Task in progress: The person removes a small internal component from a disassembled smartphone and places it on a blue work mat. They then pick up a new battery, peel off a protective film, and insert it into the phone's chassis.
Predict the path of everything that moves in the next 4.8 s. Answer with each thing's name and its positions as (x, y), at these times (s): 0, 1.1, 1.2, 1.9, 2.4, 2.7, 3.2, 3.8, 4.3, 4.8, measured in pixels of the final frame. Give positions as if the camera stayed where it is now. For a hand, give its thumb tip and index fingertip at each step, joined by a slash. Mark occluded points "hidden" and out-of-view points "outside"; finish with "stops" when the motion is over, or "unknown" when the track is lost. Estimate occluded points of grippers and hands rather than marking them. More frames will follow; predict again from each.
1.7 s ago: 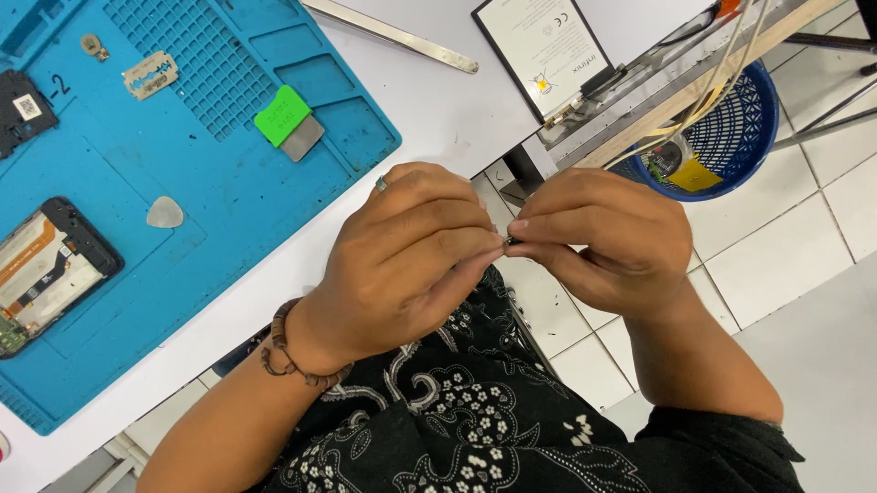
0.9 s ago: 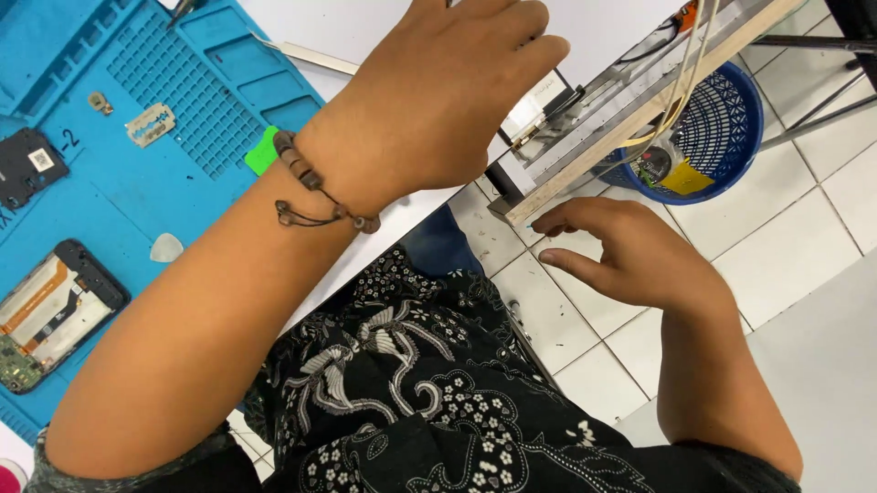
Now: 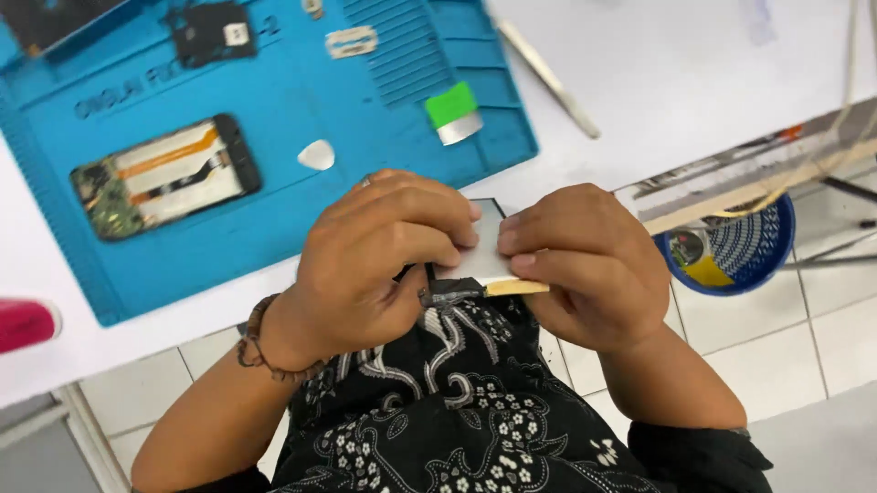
silver phone battery with black edges: (473, 253) (251, 382) (257, 384) (292, 377) (269, 373) (255, 381) (243, 386) (259, 389) (266, 389) (268, 391)
left hand: (423, 232)/(454, 263) (312, 365)/(313, 346) (325, 368)/(320, 352) (345, 380)/(337, 376) (321, 382)/(320, 366) (323, 380)/(317, 360) (312, 359)/(307, 345) (312, 365)/(317, 350) (312, 353)/(321, 357) (314, 355)/(324, 352)
right hand: (520, 270)/(521, 262) (344, 352)/(351, 354) (346, 356)/(352, 357) (372, 367)/(364, 367) (359, 352)/(355, 356) (345, 352)/(344, 358) (332, 339)/(325, 318) (342, 344)/(335, 354) (359, 353)/(333, 361) (341, 354)/(346, 352)

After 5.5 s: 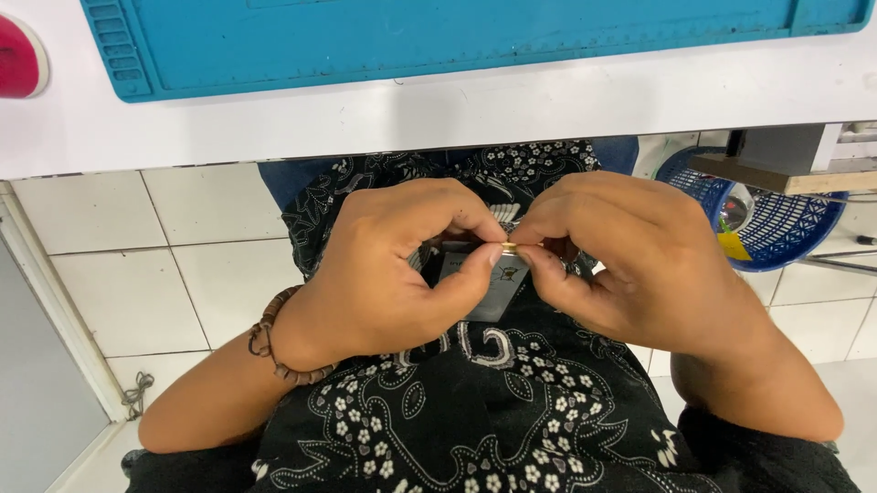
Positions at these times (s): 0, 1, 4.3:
silver phone battery with black edges: (493, 283) (492, 285) (298, 208)
left hand: (490, 244)/(495, 251) (489, 247)/(491, 258) (270, 182)/(297, 158)

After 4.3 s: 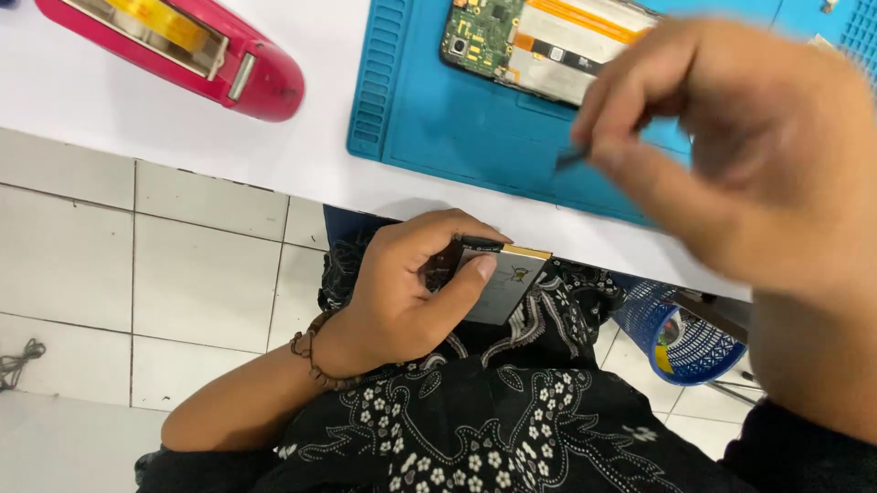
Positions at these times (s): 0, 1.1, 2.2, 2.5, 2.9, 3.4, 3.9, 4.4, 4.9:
silver phone battery with black edges: (502, 281) (579, 356) stops
left hand: (491, 257)/(506, 242) (583, 333)/(584, 335) (586, 340)/(583, 330) (582, 334)/(578, 337) (584, 339)/(584, 337) (581, 334)/(586, 334) (586, 334)/(588, 336) (586, 339)/(588, 336) (580, 333)/(583, 335)

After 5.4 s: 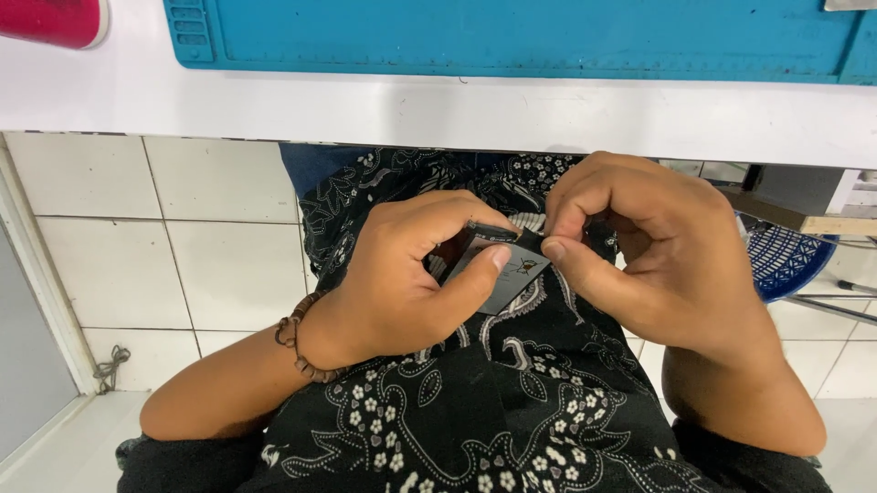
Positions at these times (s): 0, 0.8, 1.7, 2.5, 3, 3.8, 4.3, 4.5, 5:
silver phone battery with black edges: (503, 274) (505, 275) (507, 274) (500, 257) (489, 255) (489, 244) (477, 244) (476, 246) (514, 223)
black tape strip: (530, 240) (530, 241) (530, 240) (529, 223) (520, 220) (517, 213) (518, 227) (514, 231) hidden
left hand: (504, 246)/(517, 247) (508, 249)/(515, 246) (507, 241)/(509, 251) (492, 229)/(496, 236) (481, 228)/(485, 232) (475, 220)/(477, 229) (494, 232)/(479, 226) (489, 234)/(476, 230) (486, 252)/(456, 175)
right hand: (544, 234)/(562, 251) (541, 236)/(560, 253) (548, 229)/(558, 240) (527, 252)/(534, 208) (514, 227)/(520, 224) (545, 253)/(521, 194) (524, 237)/(530, 233) (521, 240)/(526, 237) (530, 257)/(537, 253)

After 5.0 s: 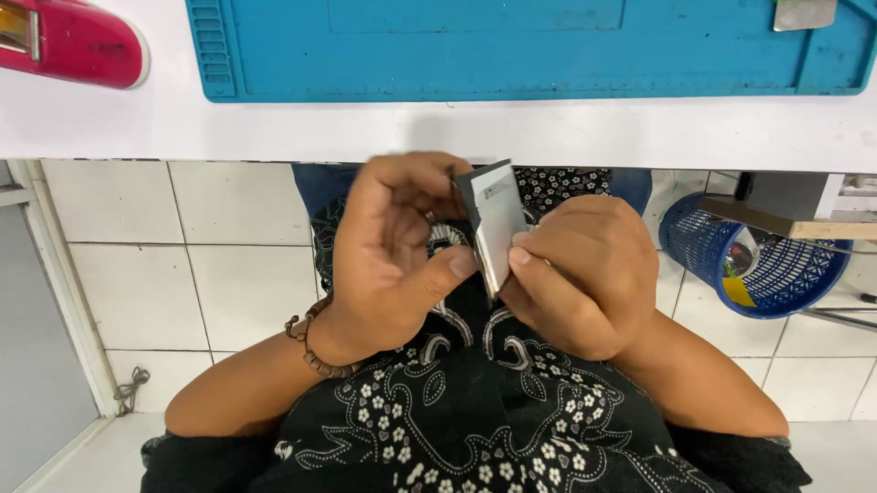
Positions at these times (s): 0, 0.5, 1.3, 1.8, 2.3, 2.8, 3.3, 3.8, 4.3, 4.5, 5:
silver phone battery with black edges: (496, 226) (495, 224) (483, 268) (479, 276) (482, 277) (486, 279) (486, 281) (481, 285) (480, 281) stops
left hand: (465, 248)/(439, 183) (460, 240)/(465, 202) (463, 252)/(475, 219) (458, 232)/(476, 237) (469, 241)/(475, 246) (476, 244)/(481, 241) (483, 254)/(481, 251) (453, 263)/(460, 249) (479, 257)/(459, 254) (493, 256)/(489, 235) (485, 255)/(478, 216)
right hand: (513, 257)/(515, 251) (521, 239)/(558, 193) (512, 257)/(525, 264) (504, 268)/(518, 269) (504, 270)/(519, 268) (505, 273)/(530, 275) (506, 279)/(532, 279) (503, 282)/(524, 281) (505, 277)/(523, 273) (513, 269)/(521, 265) (501, 281)/(514, 271)

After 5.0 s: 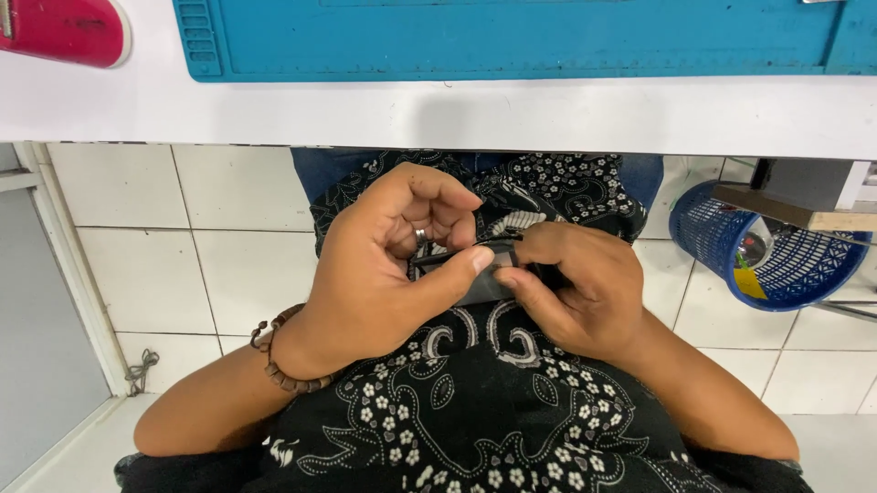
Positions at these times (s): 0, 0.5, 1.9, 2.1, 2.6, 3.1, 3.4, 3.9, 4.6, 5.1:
silver phone battery with black edges: (474, 274) (494, 273) (488, 223) (490, 238) (510, 243) (504, 192) (546, 142) outside outside outside
left hand: (484, 249)/(476, 207) (477, 269)/(470, 255) (422, 224)/(427, 202) (386, 237)/(427, 130) (462, 220)/(458, 184) (467, 217)/(444, 179) (327, 170)/(315, 84) outside outside outside
right hand: (501, 275)/(516, 264) (519, 263)/(519, 248) (521, 247)/(520, 227) (532, 250)/(519, 232) (532, 227)/(449, 249) (525, 220)/(561, 128) (508, 213)/(584, 67) outside outside outside

